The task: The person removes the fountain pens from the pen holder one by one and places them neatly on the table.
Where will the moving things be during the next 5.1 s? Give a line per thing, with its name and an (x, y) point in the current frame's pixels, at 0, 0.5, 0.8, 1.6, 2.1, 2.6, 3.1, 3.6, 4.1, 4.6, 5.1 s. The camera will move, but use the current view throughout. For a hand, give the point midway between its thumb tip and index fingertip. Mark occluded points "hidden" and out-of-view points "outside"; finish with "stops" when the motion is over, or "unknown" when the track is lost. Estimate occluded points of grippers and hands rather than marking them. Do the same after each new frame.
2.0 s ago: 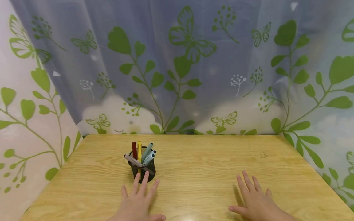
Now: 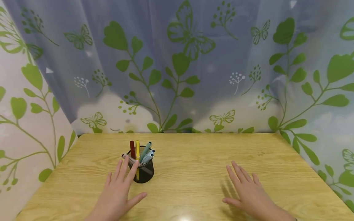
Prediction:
left hand: (145, 173) (132, 158) (130, 155) (134, 151) (136, 151) stops
right hand: (222, 178) (221, 177) (221, 178) (216, 175) (204, 169) (191, 166) (182, 165) (175, 160) (164, 159) (158, 156) (154, 154)

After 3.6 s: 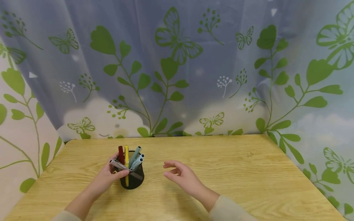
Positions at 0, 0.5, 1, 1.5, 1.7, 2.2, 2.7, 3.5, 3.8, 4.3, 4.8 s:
light blue fountain pen: (135, 166) (135, 166) (135, 166) (135, 166) (135, 166) (135, 166) (135, 166) (137, 164) (137, 162) (141, 160) (144, 161)
right hand: (164, 164) (154, 163) (147, 160) (143, 159) (143, 158) (141, 158) (141, 158) (142, 155) (143, 154) (148, 152) (156, 156)

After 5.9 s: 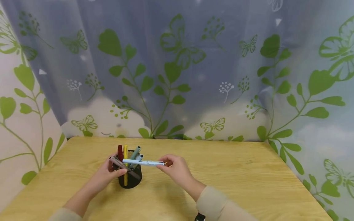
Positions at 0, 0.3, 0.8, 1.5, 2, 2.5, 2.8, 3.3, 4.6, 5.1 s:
light blue fountain pen: (143, 162) (143, 162) (142, 162) (146, 161) (148, 161) (150, 161) (150, 162) (154, 161) (173, 161) (179, 162)
right hand: (157, 162) (159, 162) (159, 161) (162, 159) (164, 158) (165, 159) (166, 159) (169, 159) (186, 159) (191, 160)

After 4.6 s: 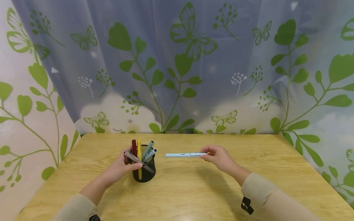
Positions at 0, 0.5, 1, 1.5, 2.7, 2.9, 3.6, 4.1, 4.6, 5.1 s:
light blue fountain pen: (186, 155) (191, 156) (193, 157) (195, 160) (198, 162) stops
right hand: (199, 152) (204, 153) (206, 155) (208, 156) (213, 161) stops

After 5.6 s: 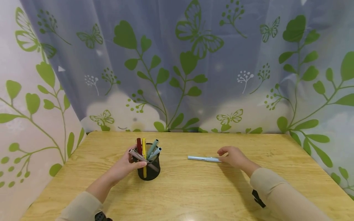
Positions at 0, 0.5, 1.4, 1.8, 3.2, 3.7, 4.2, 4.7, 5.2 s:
right hand: (216, 154) (207, 153) (195, 153) (188, 153) (173, 151) (164, 150) (160, 148) (157, 148) (158, 144)

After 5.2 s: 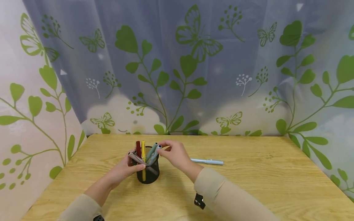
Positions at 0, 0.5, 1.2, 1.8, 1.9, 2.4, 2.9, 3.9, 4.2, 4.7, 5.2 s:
light blue fountain pen: (153, 156) (154, 155) (158, 154) (160, 152) (160, 152) (161, 153) (162, 153) (164, 154) (165, 154) (167, 154) (172, 155)
right hand: (158, 146) (159, 145) (166, 143) (171, 144) (172, 144) (175, 146) (177, 150) (180, 152) (182, 152) (184, 152) (188, 153)

